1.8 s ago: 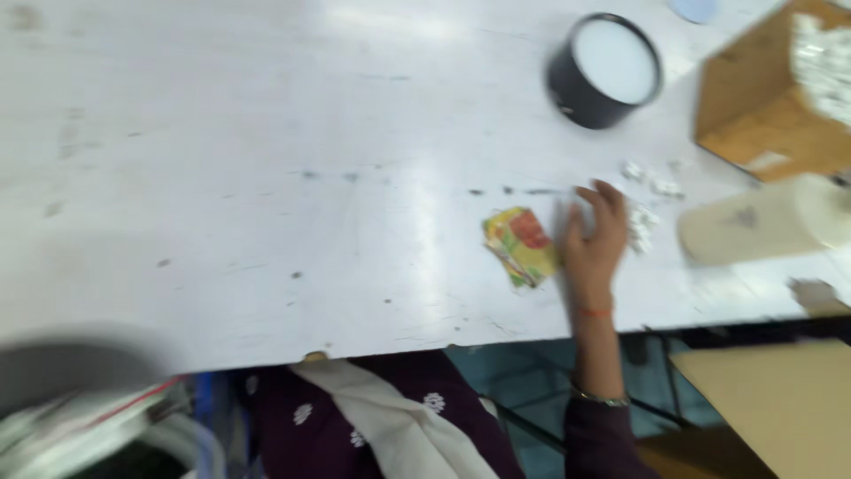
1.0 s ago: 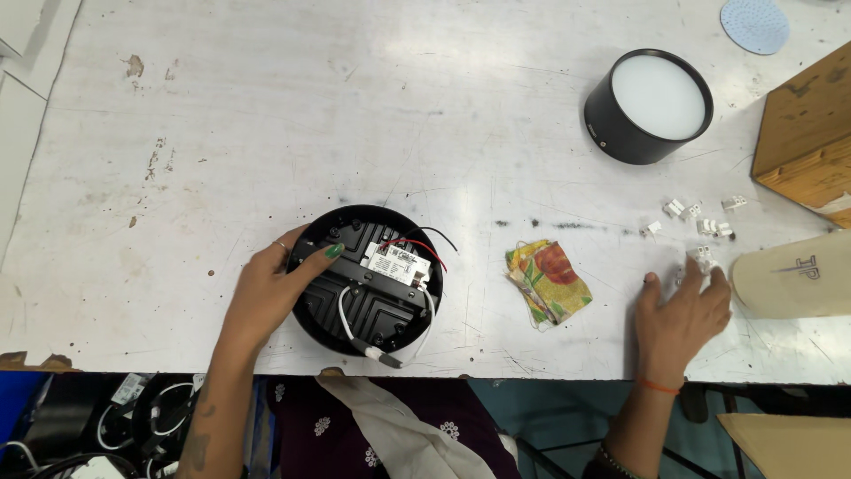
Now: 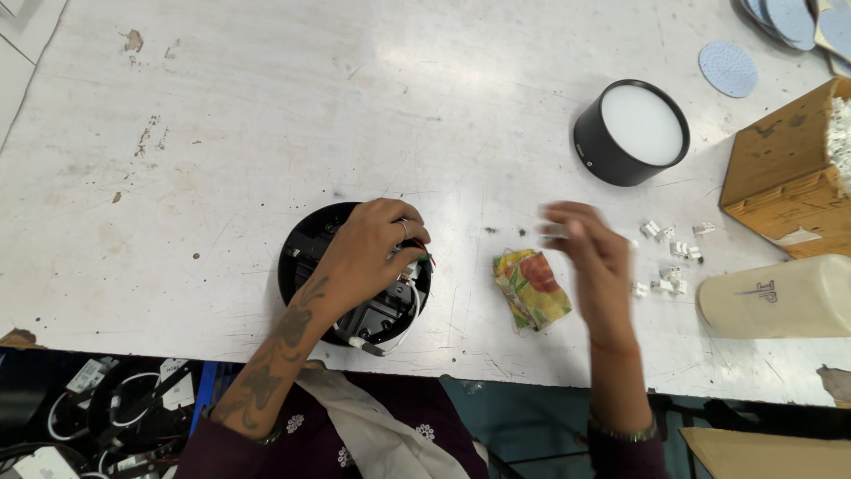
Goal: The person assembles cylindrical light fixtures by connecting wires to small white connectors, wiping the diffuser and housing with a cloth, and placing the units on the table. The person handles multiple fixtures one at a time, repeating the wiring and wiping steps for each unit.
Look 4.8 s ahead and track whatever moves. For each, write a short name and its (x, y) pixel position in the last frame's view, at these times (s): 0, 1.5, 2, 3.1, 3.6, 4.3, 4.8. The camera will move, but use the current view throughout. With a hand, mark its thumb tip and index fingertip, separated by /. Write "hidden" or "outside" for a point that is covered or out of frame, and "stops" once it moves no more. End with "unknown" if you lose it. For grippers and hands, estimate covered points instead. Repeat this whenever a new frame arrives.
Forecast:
black cylindrical light fixture: (354, 275) (381, 260) (379, 267) (392, 265) stops
small white wire connector: (553, 236) (462, 219) (464, 222) (474, 228) (469, 225) (467, 232) (472, 239)
left hand: (420, 250)/(419, 248) (430, 232)/(431, 233) (446, 241)/(441, 239) (451, 227)/(449, 225) (447, 221)/(445, 222) (447, 228)/(445, 226) (452, 232)/(450, 237)
right hand: (559, 231)/(545, 220) (462, 225)/(457, 216) (464, 227)/(458, 218) (480, 229)/(460, 220) (473, 233)/(461, 220) (460, 243)/(459, 225) (459, 247)/(463, 233)

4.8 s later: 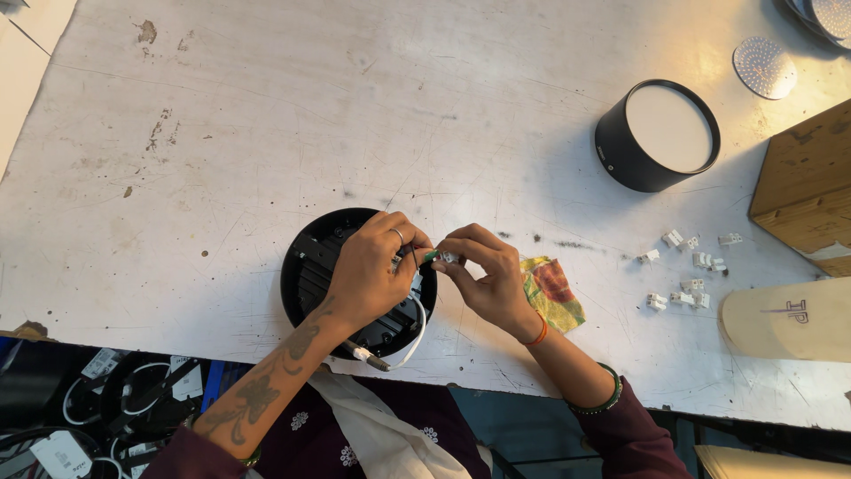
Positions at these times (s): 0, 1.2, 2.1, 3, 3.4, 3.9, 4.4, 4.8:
black cylindrical light fixture: (358, 283) (357, 281) (356, 276) (360, 275) stops
small white wire connector: (448, 257) (451, 240) (454, 242) (456, 238) (457, 241) (471, 234) (469, 231) (461, 244)
left hand: (425, 249)/(423, 254) (427, 241)/(434, 233) (432, 253)/(435, 250) (439, 240)/(436, 239) (441, 240)/(436, 240) (445, 237)/(446, 240) (438, 232)/(436, 230) (435, 239)/(433, 234)
right hand: (434, 265)/(438, 250) (458, 245)/(446, 234) (449, 251)/(440, 242) (454, 246)/(446, 237) (459, 246)/(446, 237) (467, 244)/(458, 237) (466, 242)/(460, 232) (460, 252)/(453, 243)

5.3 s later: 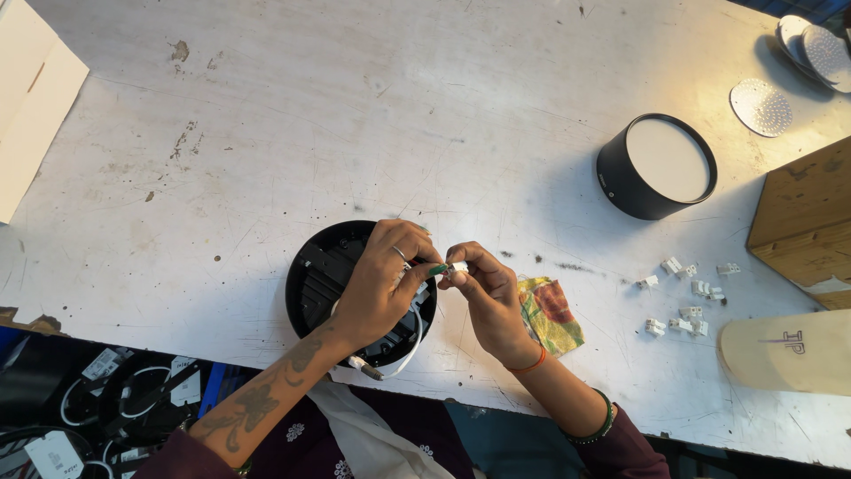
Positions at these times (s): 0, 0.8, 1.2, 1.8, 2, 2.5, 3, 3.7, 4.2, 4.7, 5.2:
black cylindrical light fixture: (360, 294) (356, 294) (356, 300) (339, 310) (336, 307) (323, 307) (320, 311) (312, 309) (294, 305) (284, 304) (294, 298)
small white wire connector: (457, 269) (449, 267) (474, 253) (424, 308) (411, 315) (406, 321) hidden hidden hidden hidden hidden
left hand: (439, 269)/(436, 266) (434, 268)/(431, 268) (394, 302)/(396, 232) (343, 327)/(343, 303) (346, 326)/(339, 315) (307, 440)/(315, 373) (294, 325)/(313, 292) (275, 323)/(310, 283) (298, 343)/(297, 305) (296, 340)/(288, 311) (273, 354)/(288, 310)
right hand: (455, 275)/(448, 267) (445, 274)/(443, 262) (478, 257)/(467, 242) (413, 317)/(404, 300) (400, 328)/(393, 302) (402, 333)/(393, 305) (378, 365)/(353, 348) (343, 356)/(324, 312) (350, 344)/(318, 318) (319, 348)/(306, 329) (327, 328)/(324, 325)

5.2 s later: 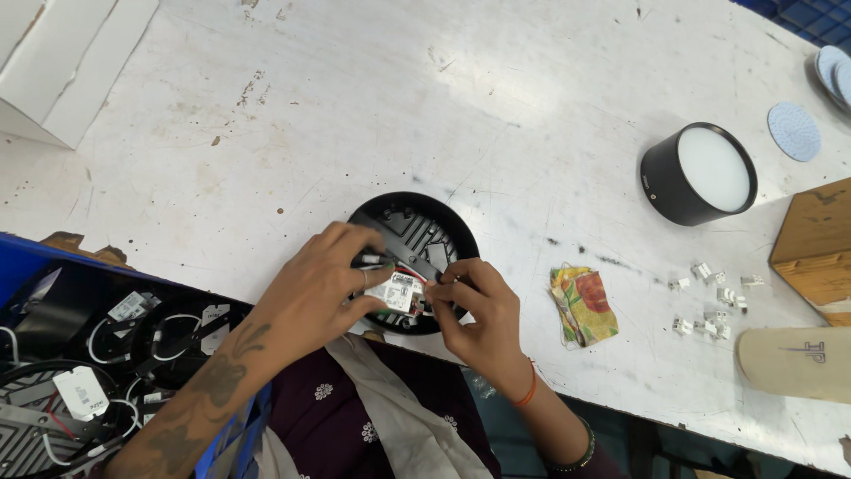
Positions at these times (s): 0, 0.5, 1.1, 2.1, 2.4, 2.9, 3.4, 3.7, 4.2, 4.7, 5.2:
black cylindrical light fixture: (411, 262) (415, 258) (411, 265) (404, 281) (407, 280) (407, 278) (411, 283) (408, 282) (422, 279) (436, 279) (458, 260)
left hand: (381, 311)/(392, 273) (400, 309)/(395, 277) (406, 320)/(413, 290) (411, 339)/(398, 295) (413, 340)/(404, 290) (413, 334)/(397, 293) (434, 324)/(412, 263) (437, 319)/(410, 267) (461, 387)/(463, 278) (469, 342)/(473, 276) (413, 235)/(422, 211)
right hand: (432, 293)/(433, 290) (437, 285)/(445, 273) (439, 288)/(439, 283) (435, 308)/(438, 280) (428, 310)/(439, 279) (437, 299)/(442, 272) (435, 321)/(440, 272) (442, 309)/(444, 268) (515, 311)/(524, 276) (530, 323)/(532, 300) (605, 320)/(611, 306)

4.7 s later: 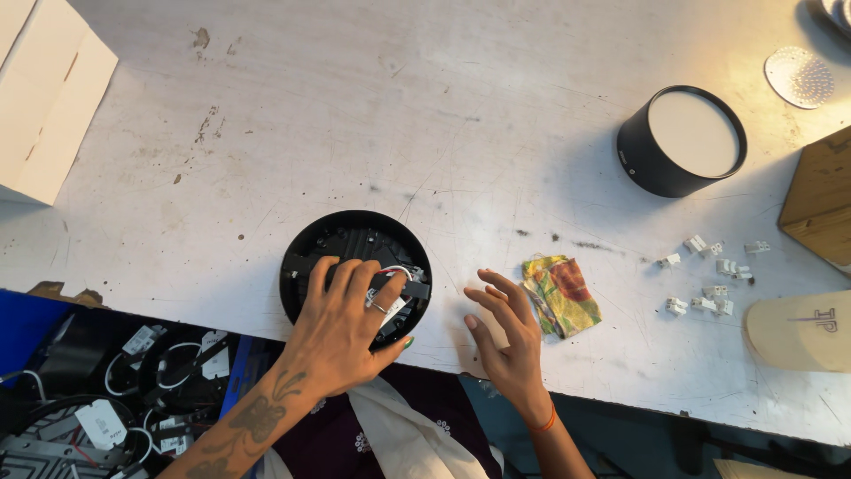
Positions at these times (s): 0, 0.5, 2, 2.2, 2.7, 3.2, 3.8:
black cylindrical light fixture: (355, 281) (366, 259) (364, 276) (358, 274) (357, 280) (355, 292) (377, 317)
yellow and red patterned cloth: (560, 295) (551, 293) (345, 260) (427, 221) (419, 223) (456, 283) (415, 263)
left hand: (406, 341)/(399, 274) (308, 239)/(332, 214) (293, 261)/(329, 254) (289, 265)/(325, 251) (286, 273)/(323, 258) (323, 301)/(336, 266) (334, 352)/(371, 282)
right hand: (467, 316)/(467, 292) (555, 305)/(560, 289) (351, 305)/(296, 274) (399, 280)/(370, 235) (394, 287)/(368, 241) (419, 339)/(404, 297) (361, 390)/(347, 307)

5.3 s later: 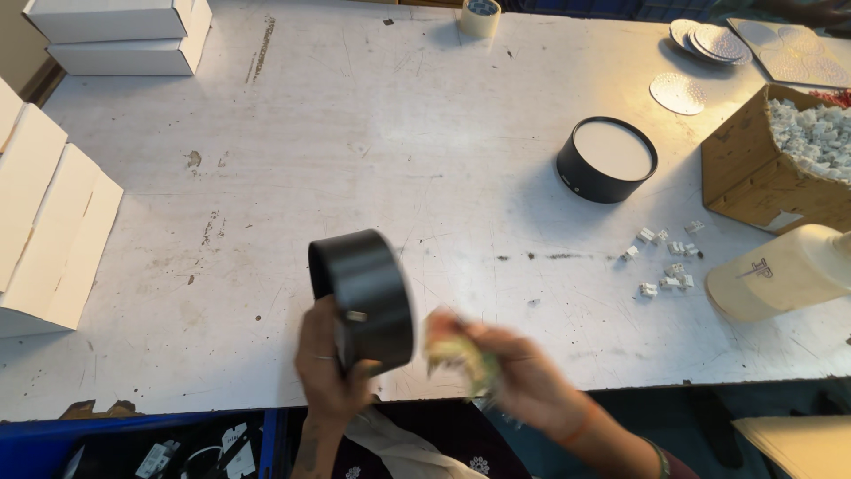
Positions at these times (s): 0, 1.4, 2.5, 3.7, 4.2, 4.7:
black cylindrical light fixture: (362, 302) (397, 311) (456, 249) (528, 136) (528, 136) hidden
yellow and red patterned cloth: (461, 357) (427, 250) (480, 263) (545, 174) (572, 278) (551, 264)
left hand: (370, 355)/(341, 298) (324, 318)/(359, 292) (401, 256)/(414, 248) (443, 282)/(450, 273) (457, 328)/(461, 313) outside
right hand: (481, 326)/(450, 320) (419, 321)/(412, 265) (463, 300)/(462, 277) (560, 180)/(552, 163) (601, 278)/(607, 236) unknown

